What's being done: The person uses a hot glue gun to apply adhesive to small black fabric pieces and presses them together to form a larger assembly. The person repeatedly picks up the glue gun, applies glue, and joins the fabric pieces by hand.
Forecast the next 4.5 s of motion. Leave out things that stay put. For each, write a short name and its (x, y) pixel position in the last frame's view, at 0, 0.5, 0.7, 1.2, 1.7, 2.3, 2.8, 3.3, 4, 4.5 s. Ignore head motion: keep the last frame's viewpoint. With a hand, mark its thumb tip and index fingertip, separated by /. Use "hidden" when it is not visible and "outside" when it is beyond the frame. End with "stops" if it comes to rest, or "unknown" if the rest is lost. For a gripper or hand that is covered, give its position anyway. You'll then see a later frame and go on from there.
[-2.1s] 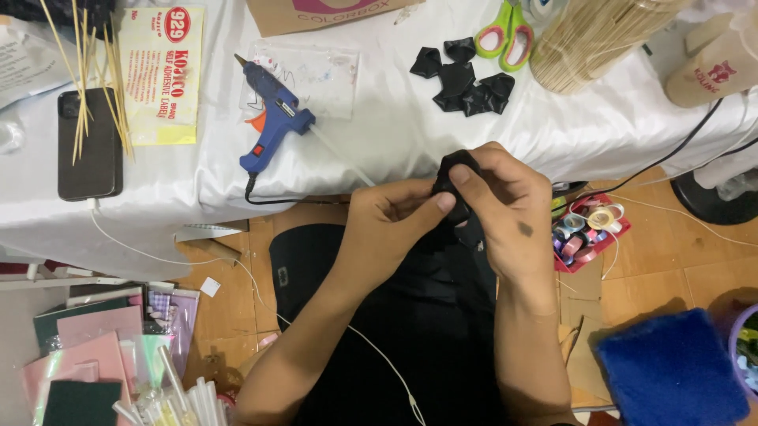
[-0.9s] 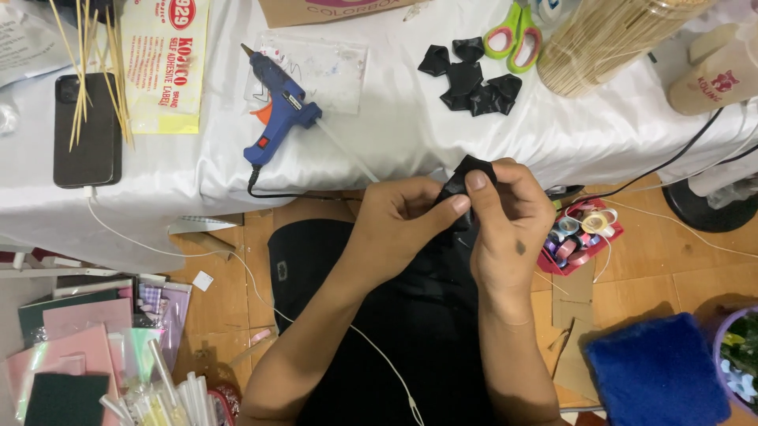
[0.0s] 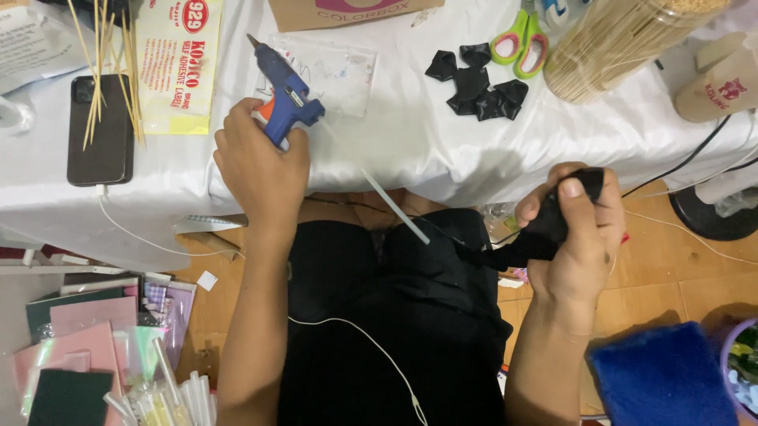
blue hot glue gun: (287, 99) (416, 230) (429, 236) (426, 232) (333, 113) (314, 96) stops
chain of joined black fabric petals: (547, 225) (497, 220) (491, 228) (492, 225) (511, 224) (532, 235) (510, 227) (492, 227) (493, 220) (485, 212)
folded black fabric petal: (470, 82) (470, 82) (470, 82) (470, 82) (470, 82) (477, 80) (471, 136) (469, 178) (481, 172) (490, 188)
left hand: (291, 134)/(263, 109) (427, 247)/(403, 216) (435, 242)/(414, 227) (429, 242)/(408, 226) (331, 152)/(312, 119) (466, 87)/(465, 59) (475, 146)/(472, 140) (475, 187)/(472, 187) (491, 191)/(465, 226) (482, 220)/(479, 224)
right hand: (563, 186)/(566, 185) (491, 186)/(490, 172) (483, 192)/(483, 178) (481, 189)/(482, 176) (508, 192)/(506, 174) (530, 204)/(527, 182) (498, 197)/(491, 184) (470, 207)/(461, 201) (480, 202)/(508, 161) (483, 185)/(477, 184)

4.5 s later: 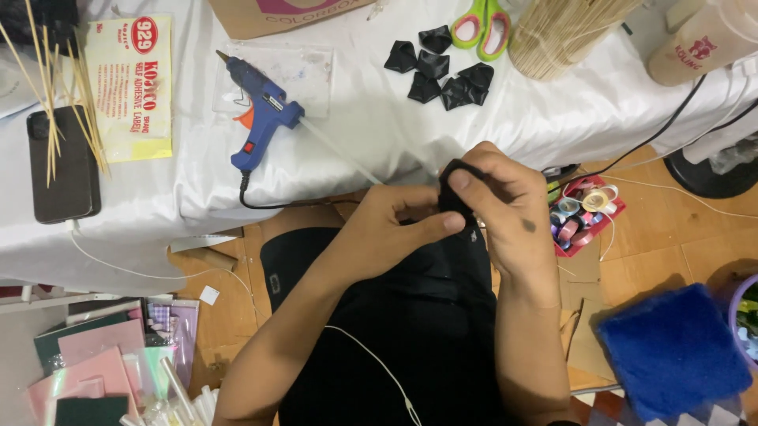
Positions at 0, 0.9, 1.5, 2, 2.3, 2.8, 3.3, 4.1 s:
blue hot glue gun: (267, 105) (217, 103) (388, 240) (389, 230) (371, 222) (273, 107) (294, 83) (290, 90)
chain of joined black fabric petals: (457, 204) (478, 201) (463, 212) (462, 211) (466, 209) (522, 213) (527, 217) (496, 217)
left hand: (454, 212)/(454, 217) (254, 122)/(242, 120) (390, 227)/(381, 223) (383, 221)/(378, 220) (370, 221)/(359, 208) (273, 136)/(247, 103) (360, 100)/(366, 87) (394, 99)/(405, 80)
right hand: (451, 176)/(445, 175) (484, 165)/(485, 150) (452, 176)/(457, 160) (451, 176)/(457, 163) (462, 174)/(466, 160) (524, 169)/(521, 163) (528, 175)/(526, 170) (489, 180)/(490, 171)

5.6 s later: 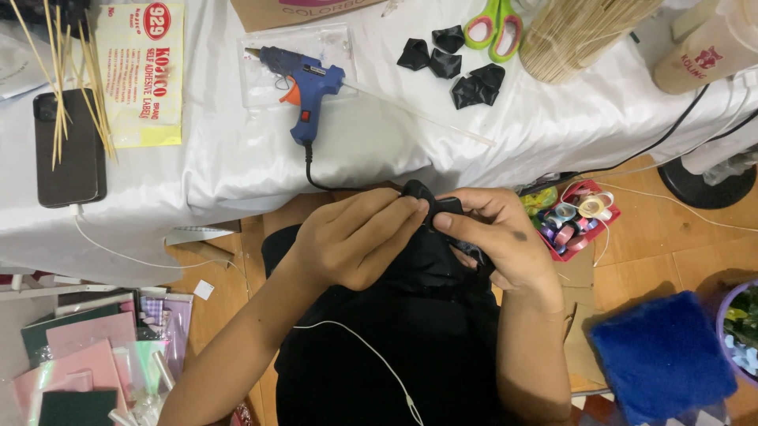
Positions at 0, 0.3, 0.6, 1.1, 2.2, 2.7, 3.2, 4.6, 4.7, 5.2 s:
blue hot glue gun: (308, 83) (308, 83) (308, 83) (308, 83) (308, 83) (282, 67) (237, 104) (356, 192) (325, 143) (293, 89)
chain of joined black fabric petals: (462, 234) (463, 237) (456, 217) (437, 221) (459, 206) (512, 210) (480, 203) (482, 206) (504, 204) (592, 230)
folded black fabric petal: (417, 194) (418, 194) (430, 176) (407, 187) hidden hidden hidden hidden hidden hidden
left hand: (421, 201)/(425, 210) (423, 202)/(427, 213) (405, 203)/(391, 158) (421, 202)/(422, 209) (417, 193)/(392, 211) (294, 99)/(256, 69) (263, 120)/(275, 126) (369, 197)/(345, 192) (340, 165)/(313, 154) (296, 124)/(256, 78)
right hand: (438, 220)/(425, 212) (441, 207)/(424, 208) (449, 187)/(441, 186) (428, 219)/(434, 182) (458, 191)/(451, 193) (515, 177)/(521, 157) (484, 174)/(482, 155) (481, 175)/(480, 162) (508, 174)/(506, 162) (621, 189)/(607, 192)

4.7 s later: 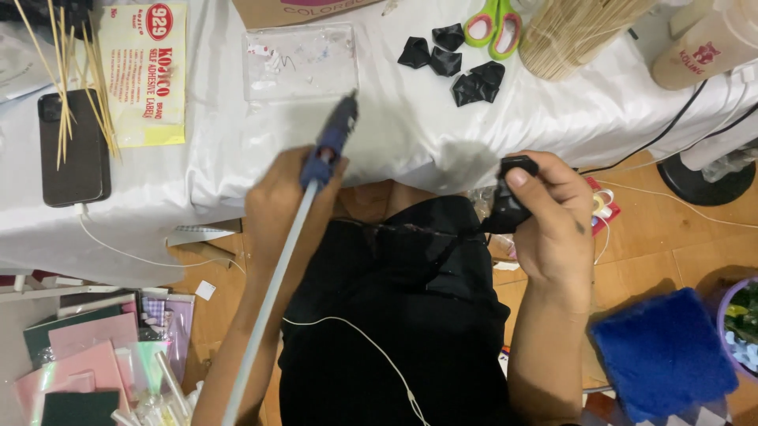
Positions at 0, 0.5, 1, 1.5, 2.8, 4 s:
blue hot glue gun: (329, 144) (296, 91) (294, 96) (294, 96) (294, 96) (293, 90)
chain of joined black fabric petals: (507, 204) (594, 229) (525, 237) (459, 279) (429, 293) (495, 235)
folded black fabric petal: (413, 52) (413, 52) (404, 135) (393, 240) (408, 245) hidden
left hand: (344, 166)/(317, 155) (300, 126)/(260, 80) (392, 67)/(412, 33) (411, 257)/(398, 206) (425, 266)/(414, 287) (307, 117)/(259, 96)
right hand: (511, 174)/(509, 162) (623, 188)/(609, 191) (529, 208)/(525, 197) (439, 257)/(433, 241) (424, 275)/(449, 240) (522, 214)/(516, 215)

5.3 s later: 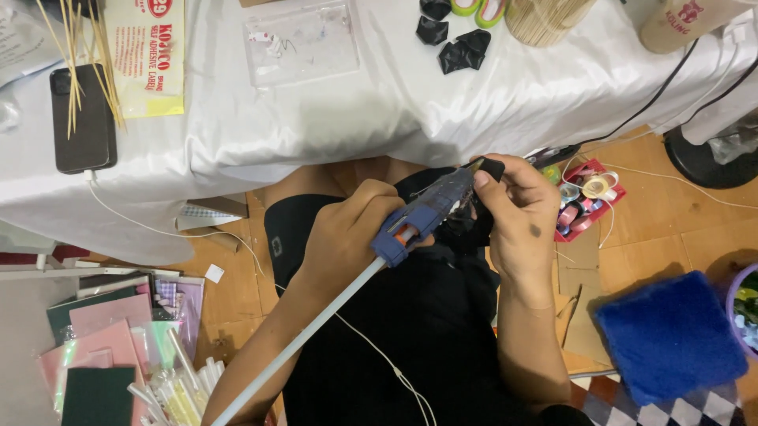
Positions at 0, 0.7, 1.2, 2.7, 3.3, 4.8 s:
blue hot glue gun: (419, 215) (292, 71) (276, 42) (284, 61) stops
chain of joined black fabric petals: (478, 208) (514, 198) (545, 198) (455, 220) (462, 219) (486, 192)
folded black fabric petal: (432, 31) (432, 31) (432, 31) (425, 170) (444, 168) hidden
left hand: (424, 220)/(409, 206) (300, 107)/(277, 78) (340, 58)/(336, 49) (437, 186)/(430, 171) (452, 176)/(447, 170) (328, 114)/(343, 164)
right hand: (474, 172)/(476, 160) (521, 165)/(520, 159) (558, 164)/(559, 153) (441, 194)/(439, 187) (447, 193)/(445, 184) (508, 165)/(496, 171)

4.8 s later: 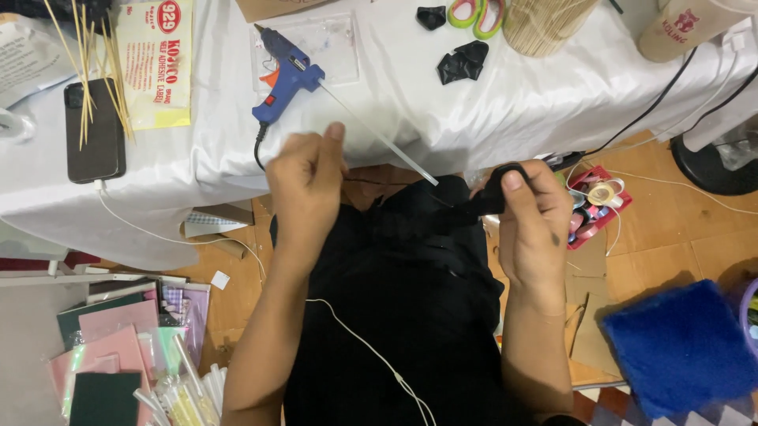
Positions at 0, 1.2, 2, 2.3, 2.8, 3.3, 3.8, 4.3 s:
blue hot glue gun: (291, 71) (386, 212) (396, 212) (380, 201) (310, 70) stops
chain of joined black fabric petals: (488, 199) (466, 212) (463, 211) (472, 213) (583, 218) (537, 214) (476, 217) (468, 224)
folded black fabric petal: (451, 69) (451, 69) (451, 69) (451, 69) (451, 69) (449, 65) (423, 155) (437, 172)
left hand: (332, 122)/(347, 171) (406, 224)/(383, 206) (410, 222)/(384, 212) (392, 209)/(367, 195) (313, 94)/(291, 67) (446, 74)/(425, 77) (439, 158)/(438, 158) (448, 187)/(448, 152)
right hand: (509, 172)/(498, 178) (458, 176)/(459, 172) (455, 176)/(456, 169) (466, 173)/(464, 165) (592, 171)/(576, 177) (539, 175)/(531, 176) (461, 189)/(457, 186) (451, 202)/(449, 204)

